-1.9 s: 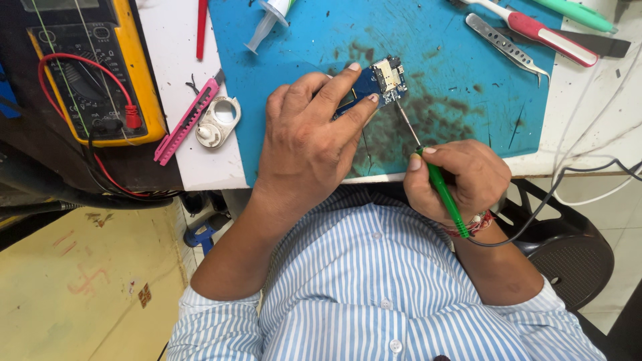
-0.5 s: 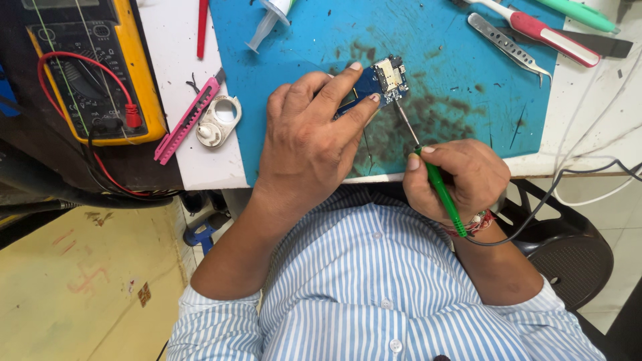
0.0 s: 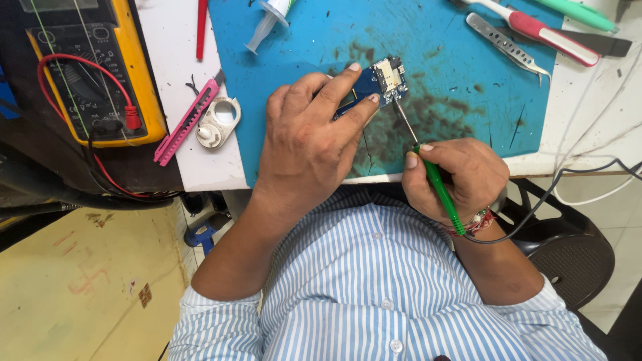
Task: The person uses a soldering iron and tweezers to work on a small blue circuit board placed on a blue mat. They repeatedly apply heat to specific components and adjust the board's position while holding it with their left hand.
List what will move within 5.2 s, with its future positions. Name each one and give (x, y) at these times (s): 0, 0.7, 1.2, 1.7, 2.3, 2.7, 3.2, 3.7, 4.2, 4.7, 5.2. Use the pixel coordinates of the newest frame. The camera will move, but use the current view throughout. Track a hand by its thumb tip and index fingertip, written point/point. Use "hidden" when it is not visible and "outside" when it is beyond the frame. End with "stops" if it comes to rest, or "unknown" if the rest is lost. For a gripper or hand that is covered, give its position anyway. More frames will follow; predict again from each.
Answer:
green-handled soldering iron: (430, 168) (430, 166) (430, 167) (430, 167) (436, 166) (436, 166) (435, 164) (437, 167) (436, 166) (436, 165) (452, 168)
right hand: (416, 151)/(428, 151) (414, 151)/(426, 148) (415, 150)/(427, 149) (415, 149)/(428, 148) (421, 149)/(432, 147) (422, 149)/(432, 149) (420, 147)/(432, 145) (423, 150)/(434, 148) (422, 148)/(433, 146) (422, 149)/(433, 147) (436, 151)/(449, 148)

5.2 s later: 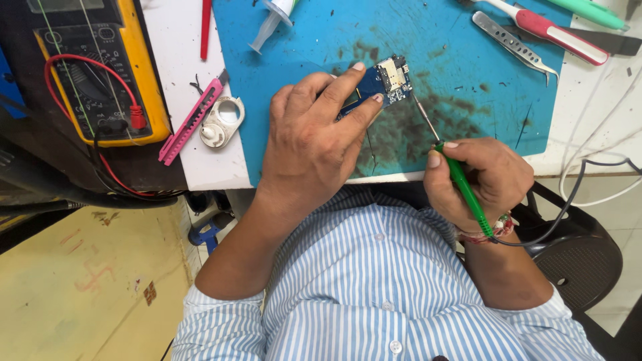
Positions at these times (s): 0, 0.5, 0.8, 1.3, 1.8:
right hand: (439, 151)/(452, 147) (428, 149)/(440, 149) (428, 149)/(439, 148) (424, 149)/(438, 148) (430, 151)/(443, 151)

